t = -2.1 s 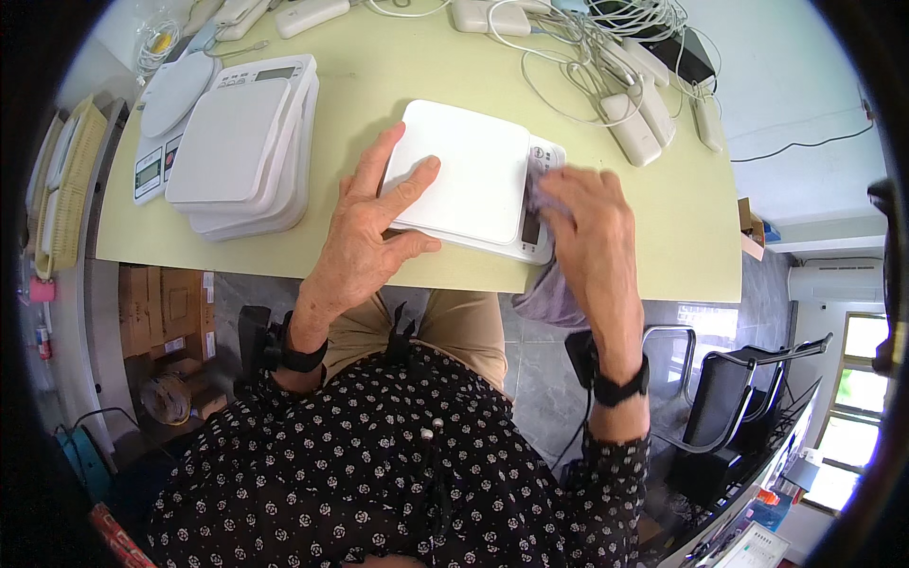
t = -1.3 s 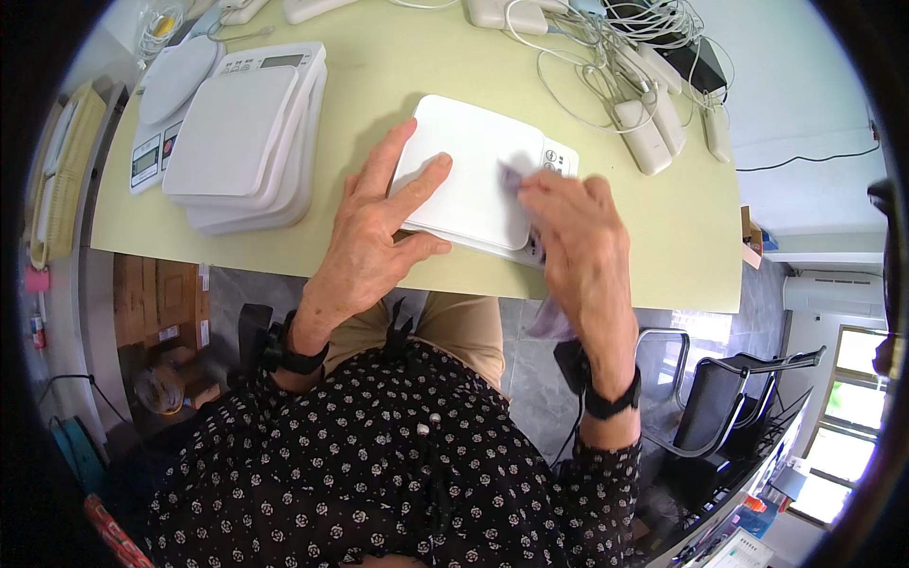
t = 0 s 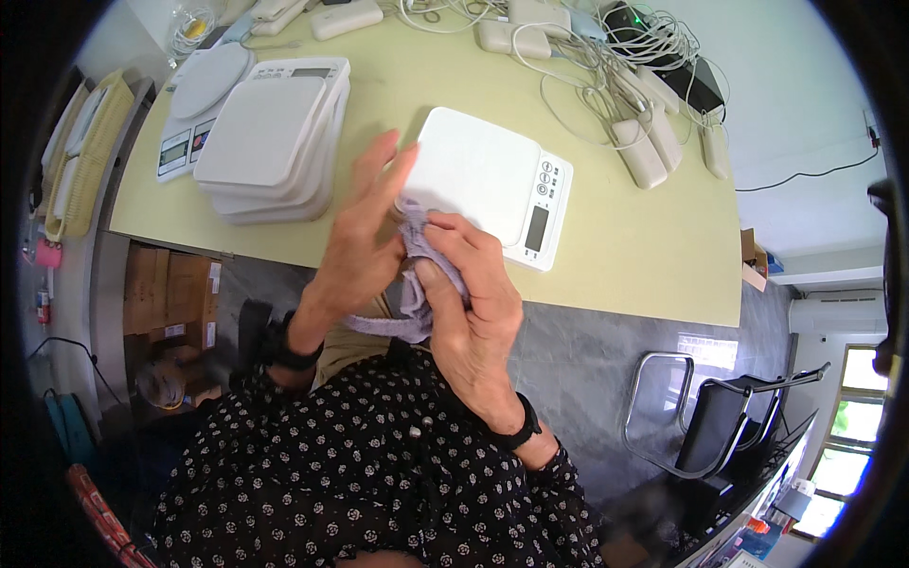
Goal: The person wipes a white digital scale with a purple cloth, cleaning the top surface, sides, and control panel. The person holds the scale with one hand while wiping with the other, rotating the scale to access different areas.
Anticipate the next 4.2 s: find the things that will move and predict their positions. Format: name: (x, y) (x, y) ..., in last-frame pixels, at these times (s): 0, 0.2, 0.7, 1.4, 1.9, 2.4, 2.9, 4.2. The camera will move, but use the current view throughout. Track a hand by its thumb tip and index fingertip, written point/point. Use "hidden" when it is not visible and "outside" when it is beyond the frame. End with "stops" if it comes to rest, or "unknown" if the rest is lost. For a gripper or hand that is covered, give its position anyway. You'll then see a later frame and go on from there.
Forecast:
white digital scale: (487, 185) (487, 185) (500, 188) (498, 186) (489, 182) (491, 165) (484, 175) (505, 179)
purple cloth: (420, 267) (390, 257) (471, 120) (441, 130) (402, 230) (374, 207) (376, 167) (409, 153)
left hand: (417, 226)/(423, 146) (391, 304)/(391, 204) (452, 158)/(491, 125) (421, 154)/(441, 129) (387, 269)/(418, 235) (476, 244)/(496, 234) (364, 215)/(388, 187) (501, 155)/(526, 157)
right hand: (420, 267)/(424, 225) (373, 316)/(394, 224) (458, 245)/(460, 224) (460, 241)/(461, 220) (465, 236)/(485, 214) (478, 235)/(533, 196) (468, 232)/(509, 209) (473, 234)/(500, 215)

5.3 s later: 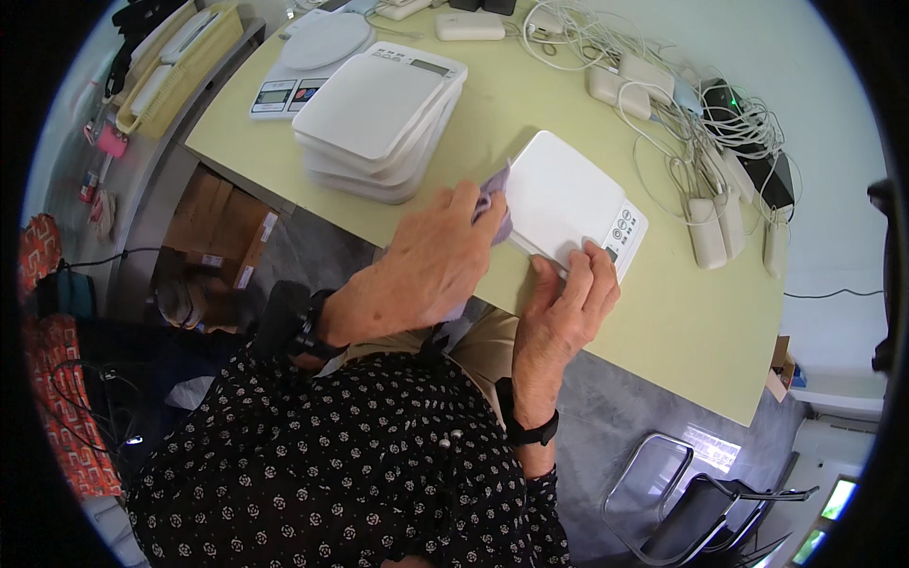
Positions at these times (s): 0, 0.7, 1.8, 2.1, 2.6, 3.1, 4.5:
white digital scale: (568, 210) (623, 237) (643, 237) (645, 236) (636, 218) (610, 209) (604, 193)
purple cloth: (490, 213) (471, 278) (489, 266) (488, 278) (453, 286) (460, 245) (489, 252)
left hand: (473, 244)/(499, 207) (476, 236)/(494, 204) (563, 304)/(566, 289) (554, 335)/(536, 325) (543, 263)/(545, 231) (528, 223)/(529, 194) (549, 285)/(587, 257)
right hand: (541, 258)/(571, 253) (688, 279)/(699, 266) (683, 261)/(694, 256) (686, 262)/(694, 259) (674, 270)/(684, 274) (636, 259)/(650, 262) (609, 256)/(623, 258)

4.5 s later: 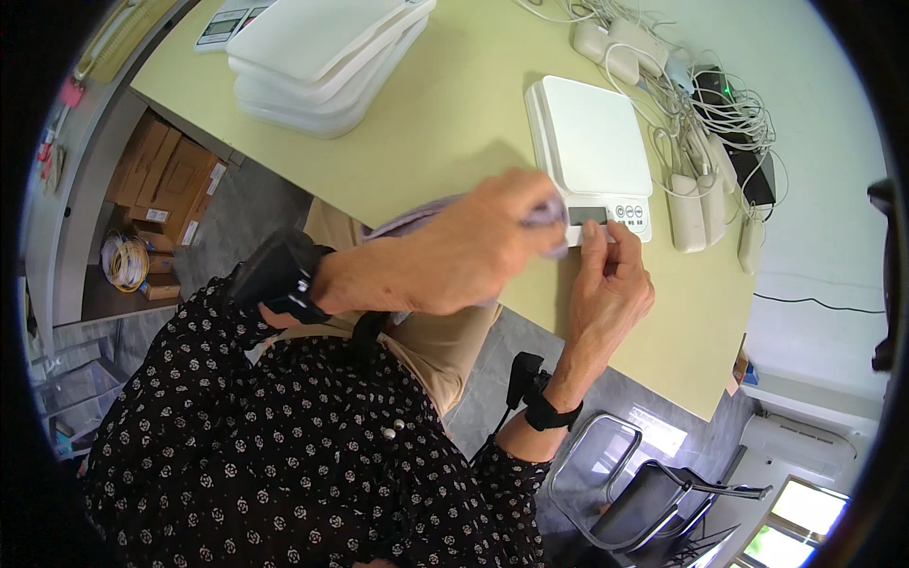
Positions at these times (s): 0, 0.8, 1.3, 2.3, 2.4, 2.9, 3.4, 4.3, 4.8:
purple cloth: (454, 213) (450, 225) (627, 313) (626, 278) (623, 228) (506, 271) (578, 228) (579, 223) (610, 240)
left hand: (523, 256)/(571, 228) (516, 264)/(557, 217) (555, 379)/(652, 301) (523, 194)/(569, 101) (524, 193)/(569, 104) (532, 199)/(564, 105) (527, 199)/(565, 103) (531, 201)/(563, 103) (535, 204)/(563, 110)
right hand: (588, 229)/(603, 233) (583, 232)/(598, 234) (610, 311)/(632, 278) (653, 262)/(664, 232) (630, 246)/(639, 225) (473, 290)/(462, 246) (552, 228)/(596, 220) (566, 223)/(585, 214) (611, 211)/(649, 193)

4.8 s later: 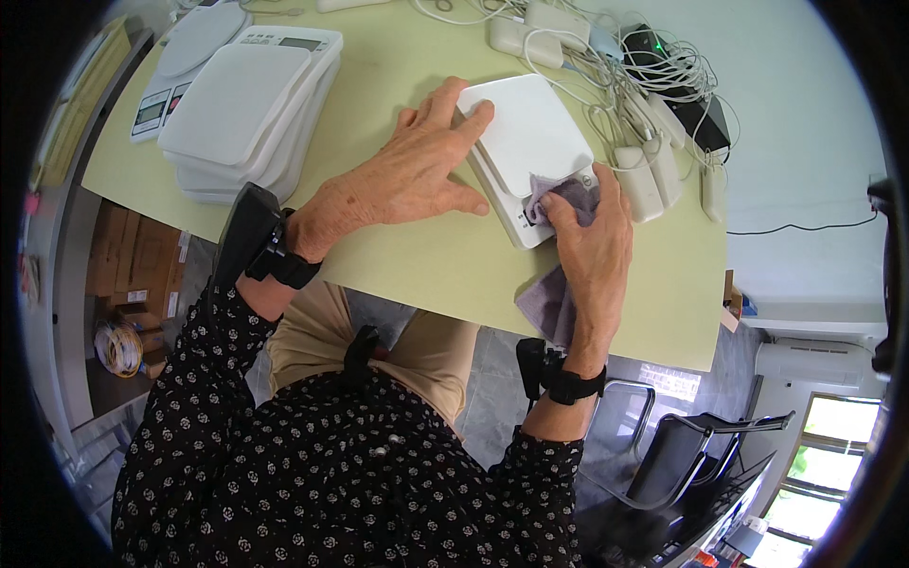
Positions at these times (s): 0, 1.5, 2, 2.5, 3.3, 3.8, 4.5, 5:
purple cloth: (558, 227) (545, 240) (552, 257) (546, 246) (518, 235) (535, 228) (607, 290) (551, 247)
left hand: (475, 211)/(484, 110) (474, 227)/(478, 118) (474, 229)/(474, 117) (478, 230)/(473, 116) (459, 216)/(480, 116) (460, 218)/(482, 117) (468, 218)/(477, 116) (469, 218)/(477, 114)
right hand: (553, 199)/(590, 171) (524, 219)/(581, 199) (544, 239)/(582, 190) (552, 244)/(584, 185) (504, 232)/(555, 184) (531, 220)/(567, 186) (626, 239)/(640, 224) (550, 242)/(590, 195)

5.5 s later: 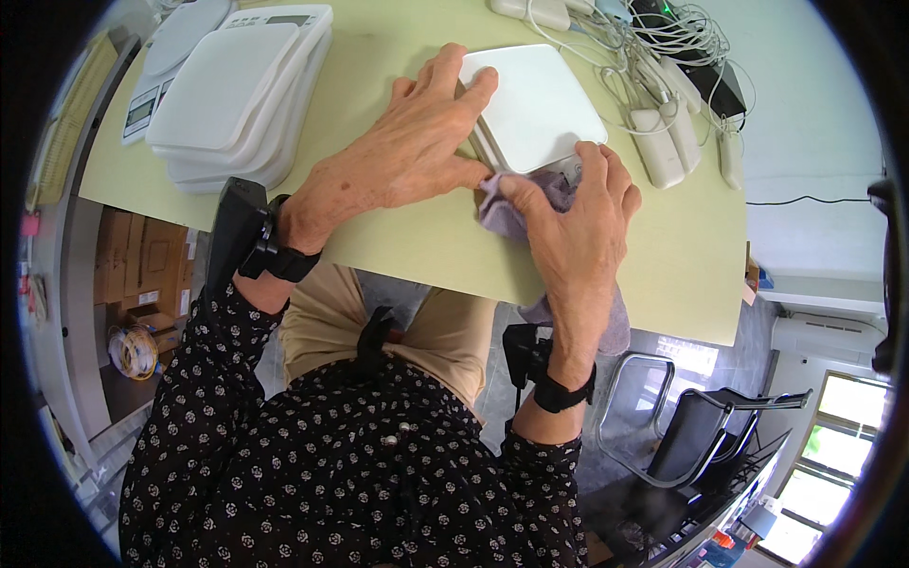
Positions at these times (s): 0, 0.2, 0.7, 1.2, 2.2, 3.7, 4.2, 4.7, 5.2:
purple cloth: (533, 210) (535, 208) (605, 275) (579, 212) (586, 242) (561, 241) (557, 242) (559, 248) (611, 260)
left hand: (477, 182)/(485, 79) (476, 182)/(483, 77) (480, 182)/(477, 75) (484, 190)/(484, 78) (480, 197)/(474, 85) (469, 192)/(496, 101) stops
right hand: (515, 191)/(584, 148) (519, 190)/(581, 148) (617, 232)/(648, 203) (564, 177)/(607, 159) (610, 180)/(612, 176) (554, 230)/(559, 220) (554, 232)/(553, 221) (561, 240)/(555, 229) (641, 213)/(640, 210)

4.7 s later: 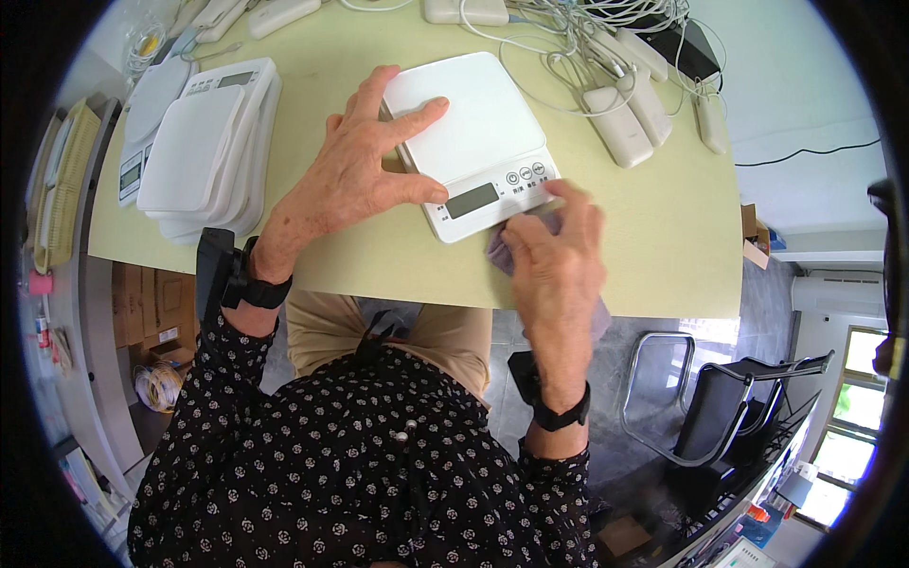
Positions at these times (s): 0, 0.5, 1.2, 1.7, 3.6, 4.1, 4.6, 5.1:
purple cloth: (523, 244) (578, 249) (559, 235) (555, 228) (463, 223) (467, 239) (679, 251) (581, 248)
left hand: (425, 201)/(440, 111) (425, 203)/(437, 111) (423, 199)/(440, 112) (419, 198)/(442, 112) (395, 203)/(446, 107) (398, 199)/(444, 104) (386, 198)/(433, 105) (425, 229)/(435, 115)
right hand: (524, 236)/(516, 226) (602, 197)/(603, 194) (562, 177)/(568, 172) (551, 164)/(564, 165) (430, 238)/(427, 206) (453, 257)/(432, 229) (737, 224)/(735, 206) (548, 279)/(589, 218)

